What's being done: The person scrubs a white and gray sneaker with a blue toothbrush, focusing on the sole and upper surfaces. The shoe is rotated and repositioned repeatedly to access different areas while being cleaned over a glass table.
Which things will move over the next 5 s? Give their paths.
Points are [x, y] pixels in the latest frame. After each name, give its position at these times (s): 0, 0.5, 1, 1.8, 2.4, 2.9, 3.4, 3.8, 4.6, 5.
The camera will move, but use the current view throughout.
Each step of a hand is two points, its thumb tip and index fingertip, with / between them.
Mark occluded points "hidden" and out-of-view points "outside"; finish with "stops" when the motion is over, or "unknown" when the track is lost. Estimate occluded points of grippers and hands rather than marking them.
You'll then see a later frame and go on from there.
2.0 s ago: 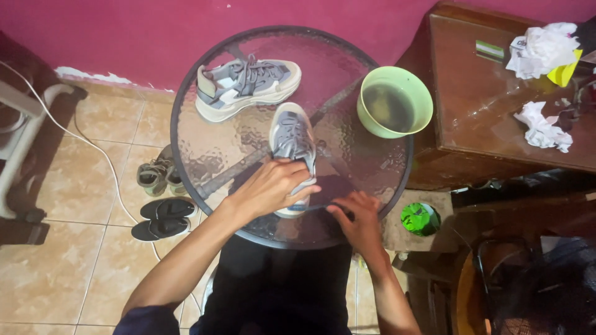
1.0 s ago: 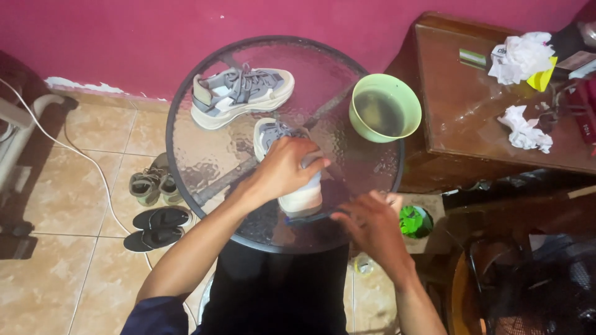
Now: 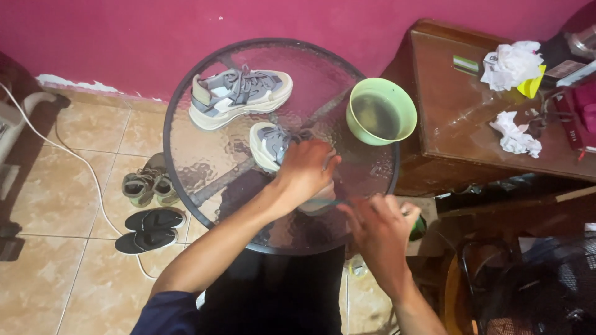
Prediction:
white and gray sneaker: [291, 164] [292, 161] [275, 174] [248, 185] [239, 187] stops
blue toothbrush: [337, 205] [334, 209] [327, 210] [297, 192] [307, 178] [300, 184] [284, 211] [298, 198] [285, 198] [300, 189]
left hand: [338, 156]/[324, 164] [329, 140]/[306, 154] [294, 154]/[282, 166] [240, 175]/[229, 191] [220, 187]/[207, 199] [212, 190]/[199, 200] [207, 193]/[195, 199] [214, 197]/[199, 206] stops
right hand: [336, 209]/[347, 202] [340, 213]/[349, 207] [329, 213]/[333, 210] [310, 197]/[310, 198] [314, 182]/[317, 181] [307, 188]/[310, 187] [291, 210]/[297, 205] [306, 201]/[316, 197] [294, 202]/[302, 197] [309, 193]/[319, 192]

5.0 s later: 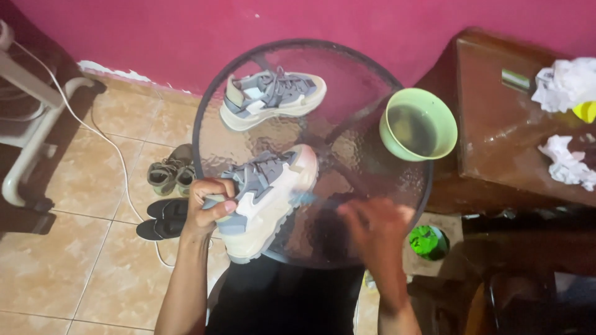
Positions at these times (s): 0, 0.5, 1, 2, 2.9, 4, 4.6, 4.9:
white and gray sneaker: [265, 200] [264, 199] [266, 197] [268, 192] [280, 175] [280, 179] stops
blue toothbrush: [328, 204] [324, 206] [328, 199] [328, 205] [327, 190] [290, 217] [321, 192] [330, 196]
left hand: [238, 207]/[222, 213] [233, 206]/[220, 211] [235, 209]/[221, 210] [232, 194]/[235, 148] [243, 163]/[250, 149] [248, 173]/[258, 155] stops
right hand: [338, 209]/[348, 208] [330, 209]/[337, 208] [336, 202]/[339, 200] [336, 203]/[337, 202] [333, 197]/[340, 196] [297, 224]/[304, 227] [328, 204]/[338, 204] [336, 206]/[339, 207]

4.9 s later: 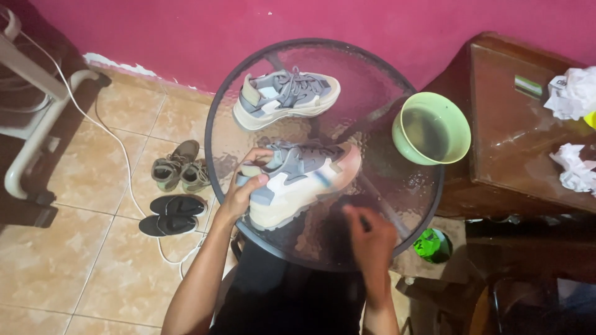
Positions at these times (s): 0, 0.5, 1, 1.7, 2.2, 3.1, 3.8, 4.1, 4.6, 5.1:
white and gray sneaker: [298, 182] [297, 180] [296, 180] [296, 177] [292, 180] [296, 190] [296, 190] [296, 192] stops
blue toothbrush: [342, 200] [357, 199] [349, 202] [327, 220] [402, 193] [378, 190] [395, 198] [387, 206] [388, 206] [386, 199]
left hand: [265, 177]/[273, 155] [264, 169]/[271, 151] [262, 168]/[271, 150] [262, 167]/[270, 149] [258, 166]/[268, 150] [263, 178]/[273, 156] stops
right hand: [348, 210]/[350, 211] [360, 212]/[366, 215] [354, 209]/[364, 206] [329, 225]/[338, 226] [403, 203]/[399, 206] [384, 198]/[382, 205] [400, 204]/[404, 205] [390, 212]/[393, 214] [388, 213]/[394, 214] [390, 205]/[398, 206]

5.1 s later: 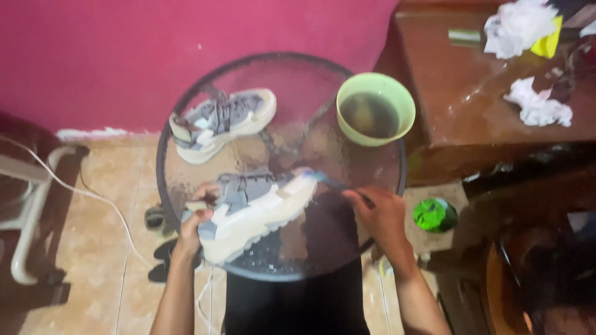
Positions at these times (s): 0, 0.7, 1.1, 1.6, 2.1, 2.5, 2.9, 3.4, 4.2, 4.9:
white and gray sneaker: [251, 212] [265, 230] [273, 243] [285, 248] [289, 224] [291, 222] [293, 223] [288, 219] [290, 220] [285, 224]
blue toothbrush: [339, 188] [342, 198] [346, 199] [340, 222] [307, 232] [315, 209] [287, 244] [280, 251] [271, 267] [338, 201]
left hand: [210, 211]/[218, 186] [239, 255]/[233, 217] [239, 272]/[242, 249] [267, 281]/[276, 278] [286, 253]/[285, 247] [288, 262]/[292, 249] [290, 267]/[290, 250] [246, 247]/[233, 229] [273, 254]/[240, 232] [250, 256]/[252, 231]
right hand: [343, 193]/[354, 191] [348, 208]/[354, 205] [354, 208]/[356, 205] [354, 229]/[356, 233] [317, 239]/[322, 236] [322, 222]/[339, 219] [298, 254]/[314, 248] [293, 254]/[310, 253] [284, 274]/[305, 271] [358, 209]/[367, 219]

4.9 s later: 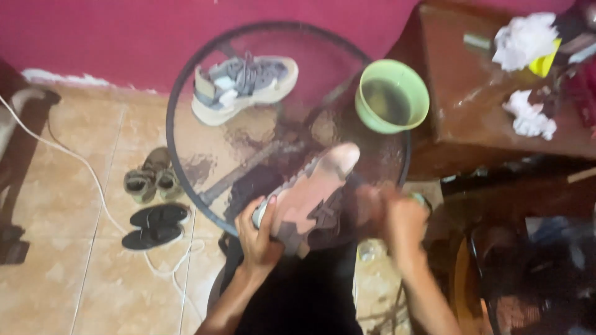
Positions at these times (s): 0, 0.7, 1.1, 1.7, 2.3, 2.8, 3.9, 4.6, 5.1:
white and gray sneaker: [305, 197] [305, 193] [291, 173] [278, 164] [272, 156] [273, 159] [269, 162] [268, 158] [272, 164]
blue toothbrush: [354, 183] [374, 163] [356, 169] [316, 194] [309, 183] [304, 206] [306, 197] [298, 189] [299, 189]
left hand: [264, 224]/[274, 200] [260, 228]/[272, 193] [274, 206]/[259, 176] [259, 170]/[238, 154] [238, 156]/[221, 147] [236, 167]/[237, 154] [231, 167]/[236, 171] [239, 168]/[234, 161] [251, 180]/[235, 142]
right hand: [374, 193]/[378, 203] [378, 171]/[381, 177] [363, 177]/[363, 183] [324, 202]/[328, 201] [314, 192]/[321, 190] [310, 211]/[310, 214] [309, 209]/[315, 208] [302, 201]/[307, 197] [304, 200]/[306, 203]

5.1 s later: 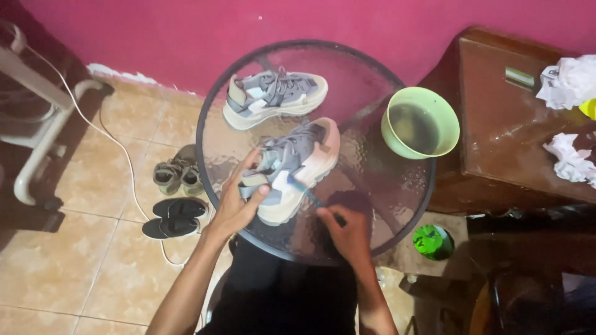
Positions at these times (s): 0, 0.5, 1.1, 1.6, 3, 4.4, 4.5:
white and gray sneaker: [292, 171] [314, 173] [320, 169] [300, 163] [298, 168] [300, 179] [298, 180]
blue toothbrush: [316, 200] [343, 214] [379, 223] [354, 219] [370, 220] [297, 227] [290, 245]
left hand: [269, 184]/[260, 145] [303, 213]/[305, 177] [290, 217]/[311, 210] [302, 222]/[310, 201] [293, 233]/[297, 217] [290, 219]/[285, 197] [288, 223]/[288, 211]
right hand: [319, 212]/[321, 215] [345, 222]/[347, 232] [388, 228]/[388, 232] [361, 223]/[361, 223] [369, 223]/[367, 220] [318, 216]/[316, 196] [312, 217]/[312, 205]

